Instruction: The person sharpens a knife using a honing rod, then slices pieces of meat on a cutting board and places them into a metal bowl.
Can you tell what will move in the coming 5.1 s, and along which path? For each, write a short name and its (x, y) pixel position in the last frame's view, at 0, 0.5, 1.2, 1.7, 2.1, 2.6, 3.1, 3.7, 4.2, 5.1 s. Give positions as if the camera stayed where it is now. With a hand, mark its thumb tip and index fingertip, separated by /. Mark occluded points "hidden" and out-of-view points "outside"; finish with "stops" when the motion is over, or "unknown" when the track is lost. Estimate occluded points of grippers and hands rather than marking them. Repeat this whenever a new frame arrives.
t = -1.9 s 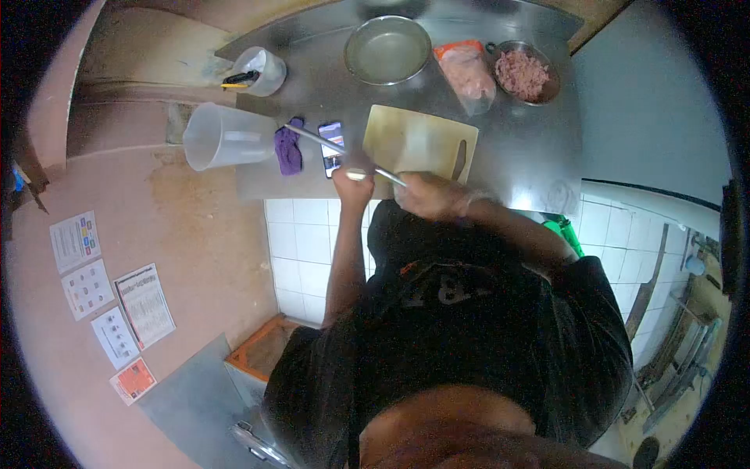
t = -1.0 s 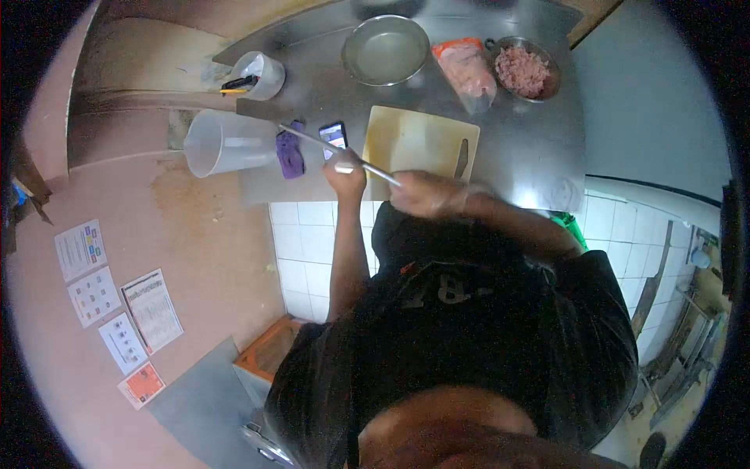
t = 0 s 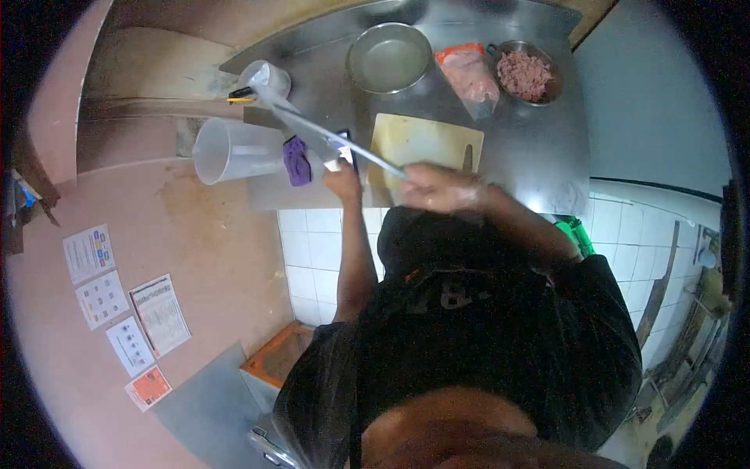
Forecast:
large white-handled knife: (302, 131) (325, 145) (322, 134) (299, 143) (335, 142) (299, 146) (317, 136) (316, 131) (302, 137) (318, 137)
steel honing rod: (346, 143) (349, 157) (351, 141) (376, 109) (364, 167) (363, 122) (348, 147) (356, 135) (383, 111) (363, 159)
left hand: (340, 158)/(342, 158) (353, 165)/(354, 164) (356, 160)/(349, 160) (353, 160)/(354, 159) (356, 161)/(352, 158) (348, 166)/(344, 162) (352, 157)/(354, 161) (351, 165)/(347, 164) (343, 167)/(332, 163) (353, 164)/(350, 164)
right hand: (404, 201)/(412, 193) (399, 208)/(409, 206) (406, 205)/(413, 200) (411, 170)/(418, 172) (402, 208)/(412, 203) (400, 188)/(411, 187) (397, 196)/(407, 196) (395, 192)/(404, 195) (417, 177)/(431, 176) (404, 212)/(410, 208)

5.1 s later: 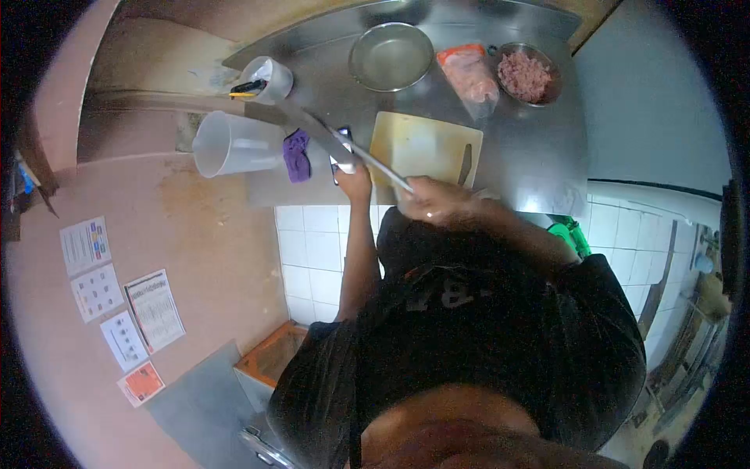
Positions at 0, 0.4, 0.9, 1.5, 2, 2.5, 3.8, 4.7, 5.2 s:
large white-handled knife: (319, 132) (315, 136) (317, 134) (355, 138) (334, 114) (372, 130) (373, 123) (362, 121) (366, 101)
steel honing rod: (363, 154) (369, 126) (361, 145) (364, 145) (423, 120) (568, 169) (531, 154) stops
piece of raw meat: hidden hidden hidden hidden hidden hidden (475, 95) (416, 166) (417, 155)
left hand: (352, 161)/(350, 160) (353, 162)/(354, 161) (355, 157)/(354, 158) (359, 155)/(354, 154) (355, 160)/(346, 166) (386, 174)/(379, 175) (382, 187)/(378, 192) (412, 150)/(413, 149) (411, 155)/(409, 156)
right hand: (403, 207)/(409, 203) (404, 188)/(416, 186) (404, 202)/(410, 197) (407, 194)/(410, 187) (433, 195)/(440, 189) (538, 201)/(544, 204) (473, 94)/(476, 91) (433, 189)/(423, 173) (418, 164)/(423, 168)

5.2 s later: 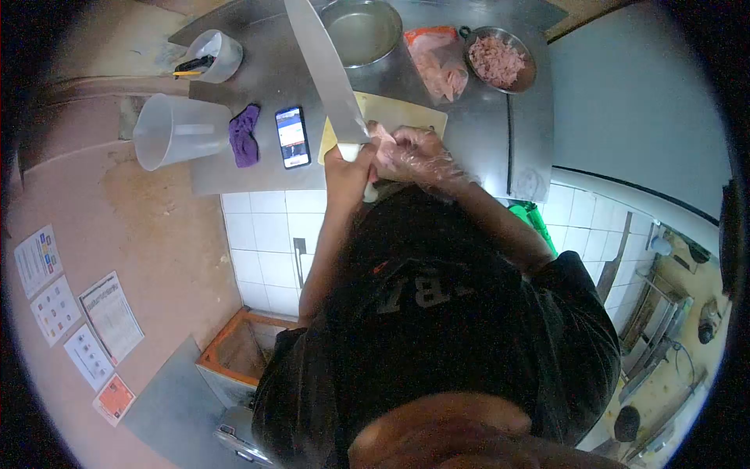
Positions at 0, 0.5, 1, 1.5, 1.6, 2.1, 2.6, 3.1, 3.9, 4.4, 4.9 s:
large white-handled knife: (329, 80) (328, 84) (358, 88) (318, 91) (294, 91) (318, 101) (360, 142) (369, 147) (384, 121) (357, 132) (360, 135)
piece of raw meat: (383, 142) (379, 145) (401, 136) (393, 151) (382, 149) (398, 147) (381, 144) (387, 143) (381, 162) (424, 138) (378, 140)
left hand: (378, 142)/(374, 143) (374, 146)/(371, 150) (376, 158)/(374, 162) (385, 148)/(365, 133) (370, 144)/(351, 135) (340, 165)/(335, 160) (352, 182)/(341, 180) (351, 184)/(340, 183) (375, 149)/(363, 144) (349, 170)/(335, 170) (352, 177)/(338, 177)
right hand: (385, 152)/(389, 155) (396, 136)/(396, 138) (413, 114)/(404, 118) (385, 140)/(391, 142) (389, 143)/(390, 148) (396, 150)/(384, 138) (383, 141)/(387, 144) (401, 150)/(406, 148) (384, 166)/(390, 163) (416, 142)/(417, 143) (374, 151)/(363, 137)

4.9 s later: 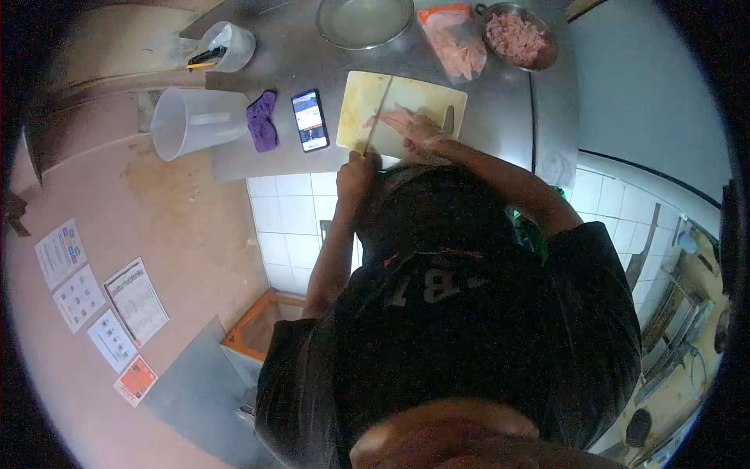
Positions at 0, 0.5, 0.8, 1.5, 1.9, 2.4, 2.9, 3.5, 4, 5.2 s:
large white-handled knife: (379, 116) (401, 94) (395, 105) (379, 116) (415, 102) (421, 97) (401, 121) (398, 117) (414, 101) (379, 116)
piece of raw meat: (396, 121) (400, 134) (444, 154) (400, 121) (406, 134) (420, 155) (407, 120) (401, 114) (408, 120) (395, 119)
left hand: (371, 158)/(357, 159) (396, 125)/(385, 120) (387, 139)/(378, 138) (369, 156)/(356, 162) (398, 130)/(386, 128) (403, 129)/(393, 122) (381, 158)/(367, 156) (377, 158)/(366, 157) (396, 134)/(388, 133) (371, 162)/(359, 165)
right hand: (392, 132)/(381, 119) (392, 141)/(392, 120) (436, 148)/(437, 138) (403, 131)/(401, 120) (415, 146)/(413, 136) (424, 161)/(422, 153) (402, 127)/(400, 116) (402, 118)/(412, 112) (425, 135)/(422, 125) (399, 131)/(391, 119)

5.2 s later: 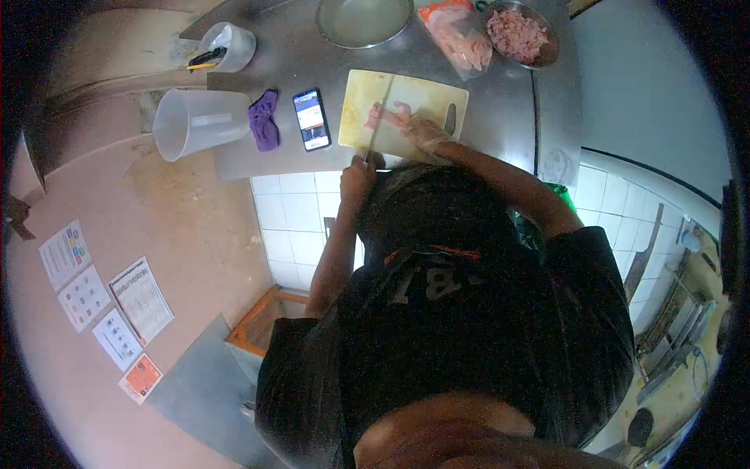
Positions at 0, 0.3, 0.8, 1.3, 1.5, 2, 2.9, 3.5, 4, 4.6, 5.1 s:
large white-handled knife: (381, 115) (383, 118) (402, 92) (379, 114) (391, 116) (418, 87) (381, 115) (401, 103) (386, 113) (413, 98) (385, 114)
piece of raw meat: (397, 117) (397, 117) (404, 154) (399, 118) (398, 116) (405, 133) (396, 118) (402, 150) (398, 116) (411, 138) (398, 118)
left hand: (373, 160)/(361, 164) (376, 160)/(364, 162) (393, 132)/(386, 129) (373, 153)/(362, 153) (372, 161)/(359, 163) (398, 121)/(392, 120) (372, 155)/(363, 157) (398, 122)/(388, 124) (379, 148)/(367, 152) (400, 128)/(391, 126) (375, 155)/(364, 154)
right hand: (401, 130)/(393, 117) (403, 132)/(408, 134) (403, 155)/(394, 146) (400, 116)/(384, 118) (406, 122)/(409, 115) (412, 142)/(415, 139) (402, 125)/(397, 116) (410, 152)/(400, 147) (404, 128)/(397, 112) (412, 146)/(408, 141) (410, 127)/(409, 122)

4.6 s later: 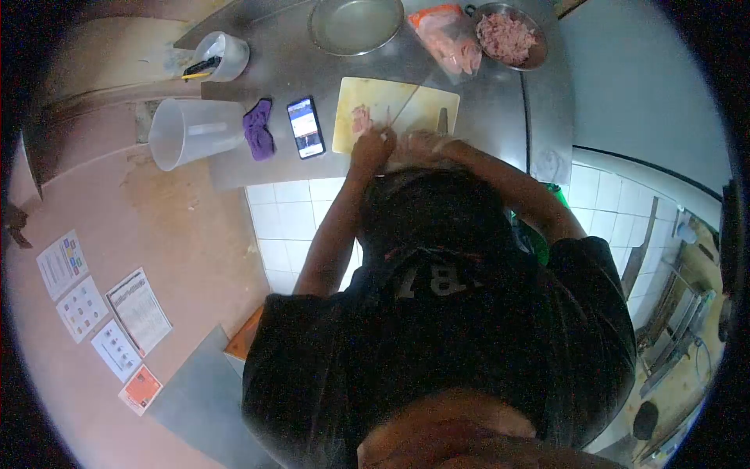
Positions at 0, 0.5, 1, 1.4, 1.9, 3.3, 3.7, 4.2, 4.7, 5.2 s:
large white-handled knife: (405, 103) (378, 120) (389, 129) (399, 120) (379, 111) (356, 125) (346, 114) (334, 114) (337, 102) (348, 109)
piece of raw meat: (404, 143) (391, 124) (387, 123) (379, 123) (393, 126) (381, 124) (395, 119) (470, 56) (504, 35) (504, 35)
left hand: (393, 133)/(384, 132) (369, 162)/(358, 160) (372, 170)/(360, 171) (389, 149)/(383, 150) (375, 151)/(365, 152) (360, 170)/(349, 174) (356, 158)/(347, 161) (348, 161)/(346, 164) (351, 150)/(344, 155) (354, 159)/(346, 163)
right hand: (405, 151)/(401, 147) (403, 132)/(402, 128) (404, 140)/(400, 129) (401, 145)/(395, 135) (398, 140)/(393, 136) (411, 137)/(407, 128) (393, 136)/(391, 126) (484, 65)/(474, 54) (481, 50)/(482, 43) (466, 60)/(471, 56)

